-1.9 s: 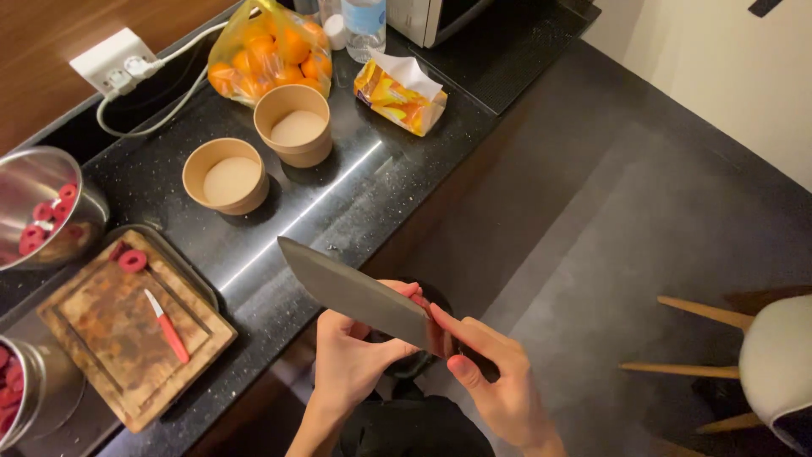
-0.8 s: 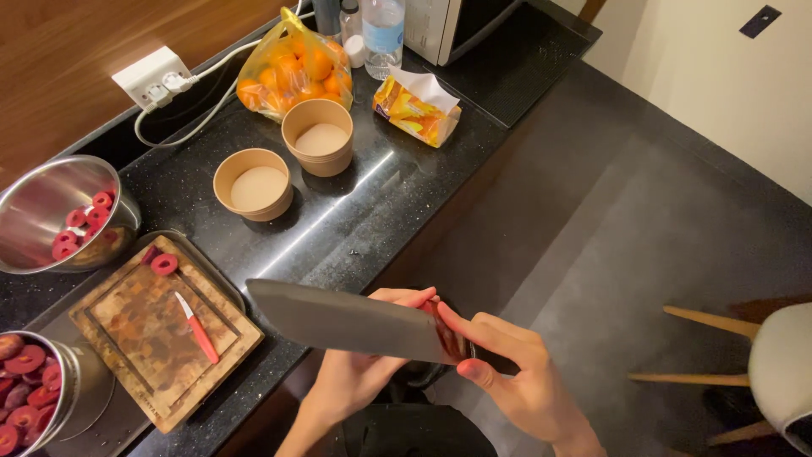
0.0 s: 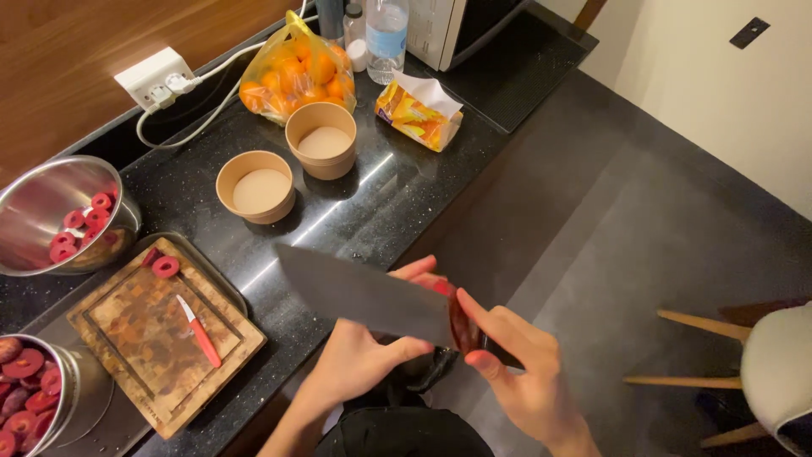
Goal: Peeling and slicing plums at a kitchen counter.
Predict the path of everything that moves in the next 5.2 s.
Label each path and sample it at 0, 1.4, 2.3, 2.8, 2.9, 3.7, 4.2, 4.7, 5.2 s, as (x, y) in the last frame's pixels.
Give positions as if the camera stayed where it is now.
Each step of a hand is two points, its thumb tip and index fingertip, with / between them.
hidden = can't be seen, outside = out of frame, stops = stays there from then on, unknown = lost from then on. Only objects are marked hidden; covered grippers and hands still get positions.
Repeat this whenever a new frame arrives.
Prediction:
large kitchen knife: (391, 305) (381, 324) (398, 319) (382, 342) (383, 333) (385, 334) (387, 325) (400, 307) (390, 326)
red plum ring: (439, 292) (441, 304) (453, 310) (446, 305) (445, 304) (450, 305) stops
left hand: (437, 348)/(435, 268) (440, 339)/(434, 289) (434, 353)/(455, 296) (432, 330)/(444, 284) (433, 321)/(444, 285) (439, 325)/(449, 283) (460, 356)/(452, 289) (443, 337)/(450, 303) (453, 340)/(450, 280)
right hand: (469, 353)/(465, 290) (461, 371)/(464, 299) (482, 368)/(472, 309) (471, 370)/(472, 299) (471, 371)/(473, 301) (472, 363)/(472, 307) (468, 371)/(470, 303) (492, 363)/(476, 306) (468, 368)/(481, 291)

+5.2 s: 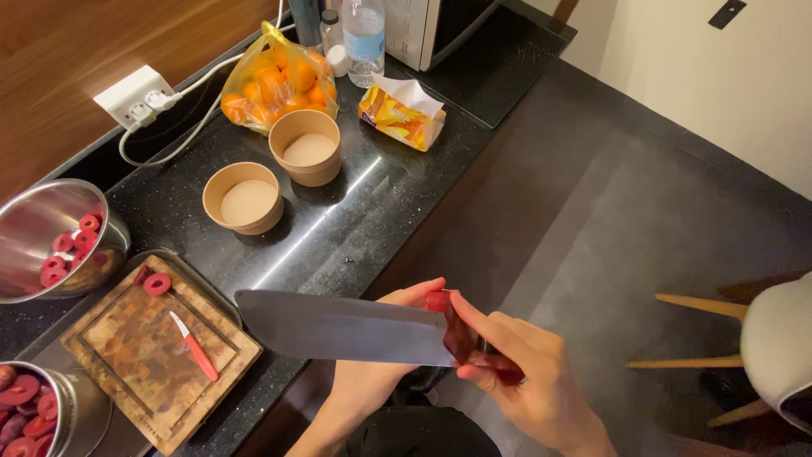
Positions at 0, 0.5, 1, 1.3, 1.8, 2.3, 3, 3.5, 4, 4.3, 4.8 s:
large kitchen knife: (374, 333) (378, 322) (371, 345) (380, 319) (380, 320) (386, 310) (385, 326) (387, 308) (453, 263) (415, 296) (445, 246)
red plum ring: (438, 302) (438, 302) (438, 311) (439, 301) (436, 302) (440, 295) (437, 303) (440, 293) (409, 297) (305, 316) (33, 286)
left hand: (439, 341)/(434, 282) (436, 344)/(429, 296) (422, 318)/(445, 292) (436, 334)/(432, 284) (432, 329)/(429, 276) (437, 324)/(436, 277) (425, 321)/(438, 282) (443, 335)/(438, 295) (416, 315)/(402, 284) (301, 326)/(302, 307) (62, 284)/(56, 278)
right hand: (455, 368)/(462, 291) (467, 375)/(458, 301) (460, 378)/(453, 316) (461, 365)/(463, 295) (460, 357)/(455, 298) (458, 354)/(458, 295) (456, 363)/(456, 306) (455, 360)/(460, 298) (479, 310)/(451, 288) (432, 315)/(467, 271) (463, 296)/(471, 257)

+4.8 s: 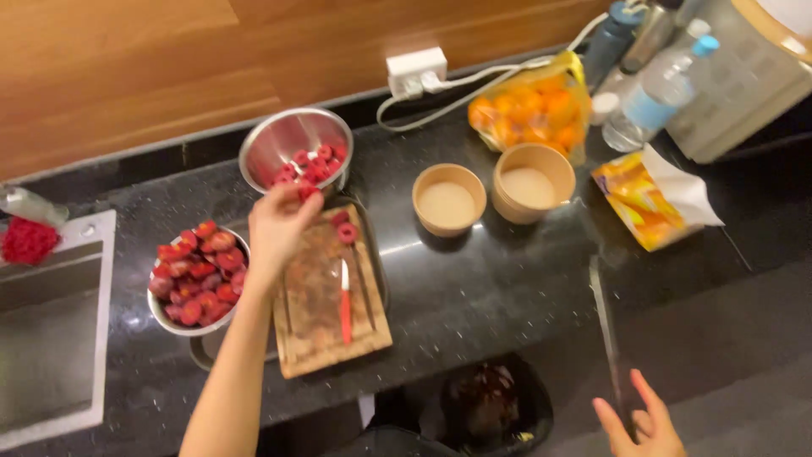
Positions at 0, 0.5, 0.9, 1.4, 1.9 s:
large kitchen knife: (610, 349) (530, 252) (514, 241) (460, 261) (568, 382)
red plum ring: (346, 232) (346, 232) (392, 242) (480, 260) (635, 409)
left hand: (317, 197)/(313, 188) (328, 195)/(313, 179) (366, 232)/(376, 219) (467, 291)/(482, 255) (609, 444)/(611, 376)
right hand: (600, 412)/(633, 380) (517, 302)/(547, 273) (503, 286)/(527, 258) (500, 316)/(512, 270) outside/(651, 420)

